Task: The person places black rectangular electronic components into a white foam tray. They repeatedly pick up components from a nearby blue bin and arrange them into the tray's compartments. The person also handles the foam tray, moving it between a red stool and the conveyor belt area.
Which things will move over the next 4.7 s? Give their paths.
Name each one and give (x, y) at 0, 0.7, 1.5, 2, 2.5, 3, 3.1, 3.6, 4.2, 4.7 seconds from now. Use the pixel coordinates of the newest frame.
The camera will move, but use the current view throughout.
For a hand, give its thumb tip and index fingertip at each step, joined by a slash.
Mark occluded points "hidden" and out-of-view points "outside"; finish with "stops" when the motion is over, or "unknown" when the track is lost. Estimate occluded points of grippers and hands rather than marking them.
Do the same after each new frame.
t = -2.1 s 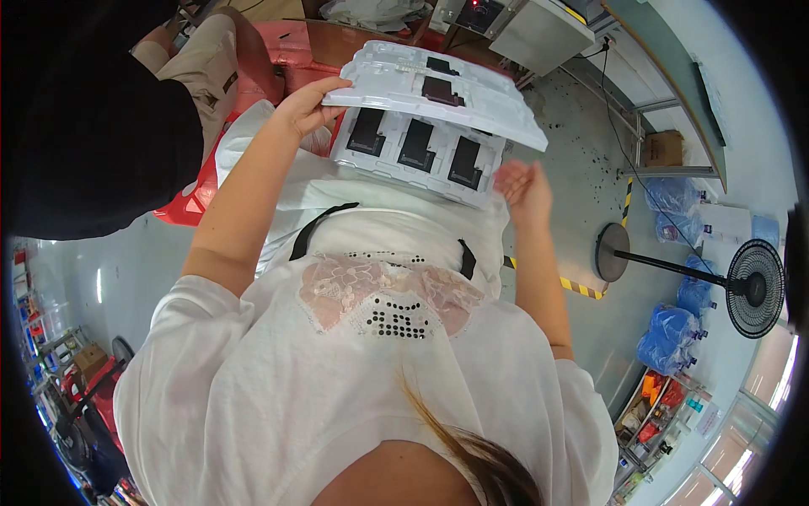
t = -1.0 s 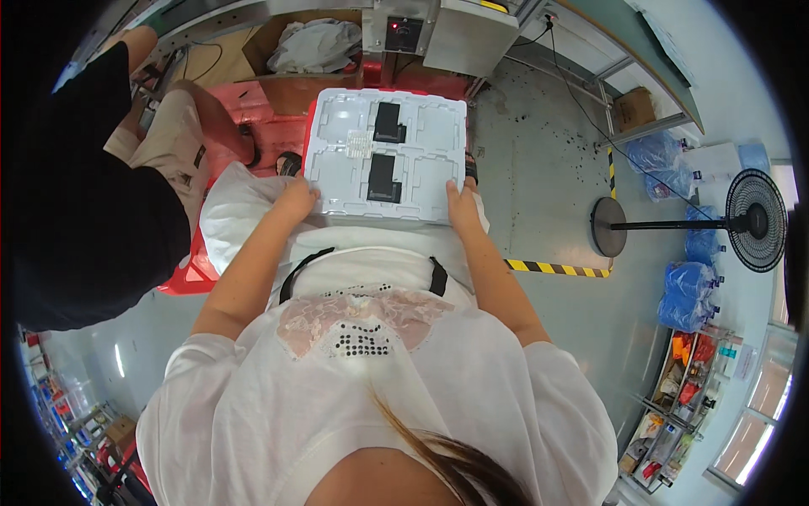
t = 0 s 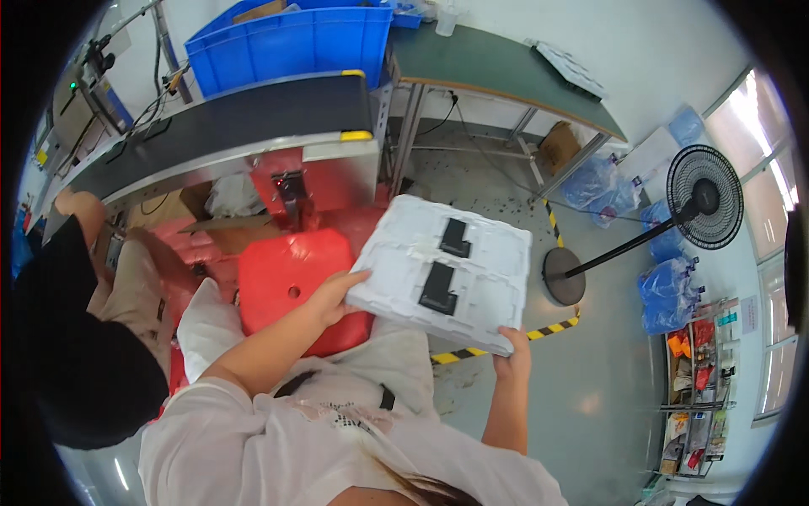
white tray with two black batteries: (445, 267) (553, 77) (528, 81) stops
white tray full of black batteries: (427, 328) (539, 92) hidden hidden hidden hidden hidden hidden hidden hidden
left hand: (365, 272)/(373, 272) (325, 302)/(324, 275) (325, 310)/(324, 281) (344, 298)/(342, 273) (318, 256)/(311, 261) (302, 231)/(296, 240) (305, 239)/(302, 246) (300, 251)/(288, 266) (308, 252)/(305, 256) (297, 253)/(295, 254)
right hand: (504, 330)/(505, 310) (586, 124)/(585, 124) (561, 143)/(540, 149) (397, 311)/(408, 299) (226, 142)/(231, 130) (211, 135)/(221, 115) (212, 147)/(214, 129) (282, 183)/(291, 134) (255, 235)/(256, 219) (331, 337)/(322, 288)

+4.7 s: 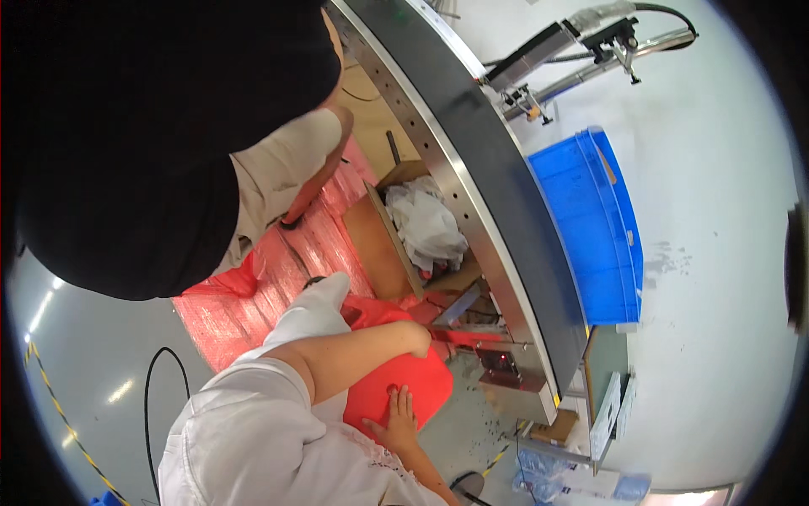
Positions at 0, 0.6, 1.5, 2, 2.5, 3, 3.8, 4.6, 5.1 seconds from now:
white tray with four black batteries: hidden hidden hidden outside outside (510, 230) (656, 319) (635, 293) (635, 293)
left hand: (424, 361)/(414, 350) (390, 348)/(385, 341) (405, 353)/(399, 345) (400, 340)/(384, 331) (401, 338)/(393, 334) (403, 336)/(392, 325) (409, 363)/(398, 355) (412, 363)/(403, 356) (442, 360)/(431, 364)
right hand: (363, 423)/(397, 389) (371, 423)/(396, 390) (371, 417)/(393, 387) (378, 399)/(391, 385) (477, 188)/(428, 176) (565, 349)/(562, 327) (657, 359)/(656, 356) (642, 358)/(630, 349) (548, 481)/(566, 463)

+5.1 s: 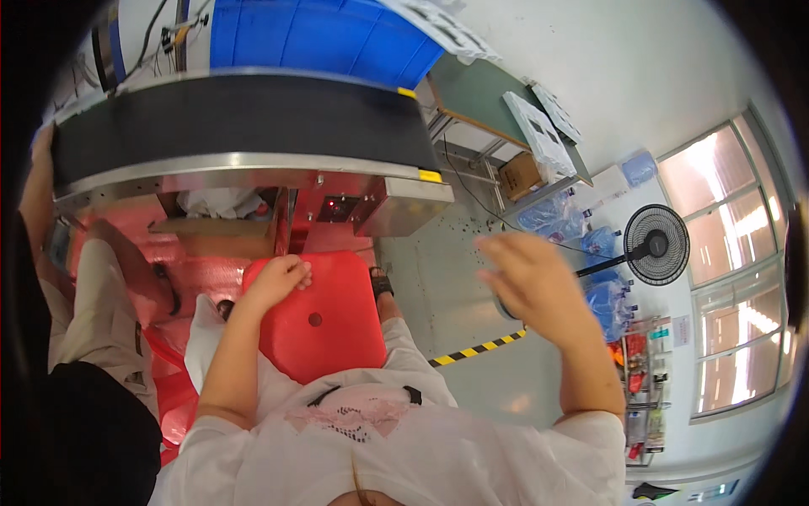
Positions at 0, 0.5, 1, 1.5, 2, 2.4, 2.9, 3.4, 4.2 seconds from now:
bunch of black batteries: hidden hidden (147, 101) (147, 101) (147, 101) (147, 101) (232, 85) (215, 126) (207, 242)
left hand: (307, 265)/(307, 276) outside (458, 452)/(487, 412) outside/(492, 459) (270, 289)/(261, 265) (333, 299)/(326, 298) (336, 290)/(335, 292) (327, 241)/(334, 244) (217, 220)/(258, 195)
right hand: (491, 278)/(486, 243) (615, 404)/(700, 365) (451, 331)/(481, 278) (670, 394)/(718, 339) (434, 323)/(425, 291) (232, 124)/(225, 91) (246, 92)/(245, 66) (279, 82)/(281, 80) (231, 263)/(238, 203)

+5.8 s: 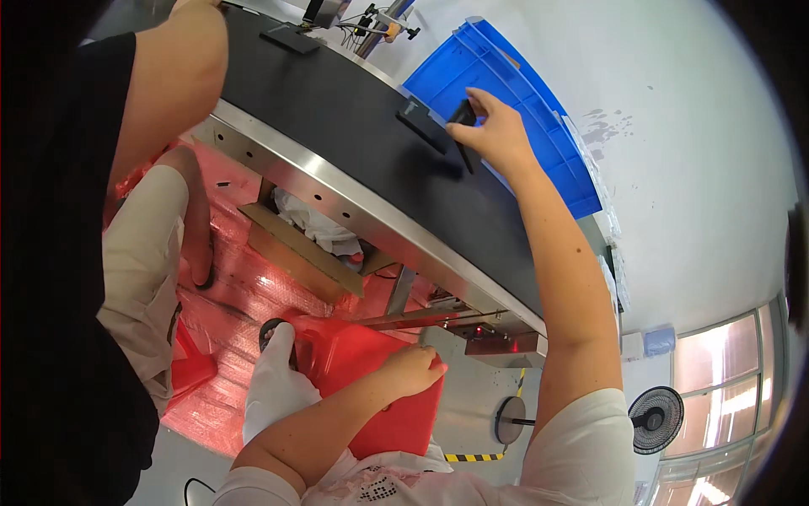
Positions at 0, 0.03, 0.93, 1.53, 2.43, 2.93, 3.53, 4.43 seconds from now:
bunch of black batteries: (464, 133) (459, 130) (438, 99) (452, 132) (429, 117) (398, 94) (498, 190) (579, 256)
left hand: (444, 368)/(430, 357) (443, 370)/(429, 356) (430, 377)/(416, 365) (423, 380)/(409, 369) (416, 380)/(402, 371) (416, 381)/(404, 368) (407, 373)/(393, 361) (387, 385)/(361, 392)
right hand: (454, 131)/(473, 96) (447, 124)/(467, 89) (433, 104)/(445, 80) (445, 138)/(457, 122) (420, 116)/(434, 100) (381, 100)/(392, 83) (487, 188)/(496, 169) (574, 251)/(583, 240)

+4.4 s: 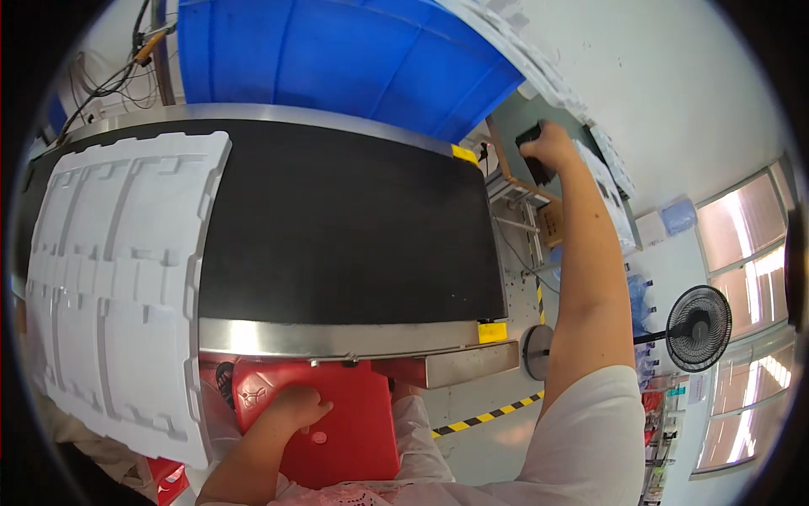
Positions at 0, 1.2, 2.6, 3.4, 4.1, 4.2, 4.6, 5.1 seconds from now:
bunch of black batteries: (536, 154) (540, 190) stops
white six-compartment tray: (120, 285) (120, 285) (321, 420) stops
black L-shaped battery: hidden hidden hidden (247, 353) (361, 371) (357, 372) (360, 373) (366, 387)
black L-shaped battery: hidden hidden hidden (145, 393) (298, 409) (292, 392) (297, 377) (295, 381)
left hand: (331, 405)/(309, 419) (257, 449)/(268, 442) (239, 430)/(234, 417) (214, 138)/(218, 110) (285, 369)/(281, 361) (283, 357)/(279, 351) (294, 363)/(288, 341) (289, 386)/(256, 357)
right hand: (525, 150)/(536, 131) (429, 400)/(408, 364) (395, 426)/(391, 419) (371, 133)/(410, 124) (368, 359)/(363, 342) (364, 355)/(356, 336) (342, 395)/(341, 369) (346, 447)/(335, 402)

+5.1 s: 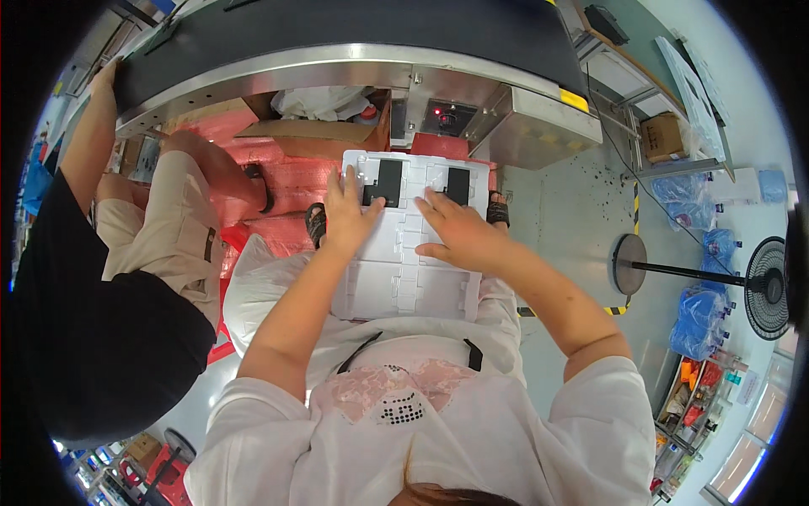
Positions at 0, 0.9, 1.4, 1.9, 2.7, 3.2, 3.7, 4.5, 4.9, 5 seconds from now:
black L-shaped battery: hidden hidden (533, 8) (448, 239) stops
black L-shaped battery: (243, 3) outside (405, 3) (370, 233) (376, 239) stops
black L-shaped battery: (161, 38) (161, 38) (161, 38) (161, 38) (161, 38) (351, 192) (454, 283) (440, 308) stops
black L-shaped battery: hidden hidden (206, 5) (206, 5) (206, 5) hidden hidden (376, 280) (379, 292) (379, 292)
left hand: (377, 199)/(349, 167) outside outside (372, 218)/(370, 206) (363, 203)/(357, 179) outside (494, 26)/outside (368, 270)/(336, 244) (375, 282)/(362, 250) (377, 285)/(368, 253)
right hand: (422, 252)/(421, 202) (506, 1)/outside (540, 3)/(564, 9) (450, 230)/(440, 210) (542, 54)/(543, 42) outside (454, 274)/(450, 254) (470, 262)/(485, 243) (474, 254)/(503, 227) (489, 239)/(529, 207)

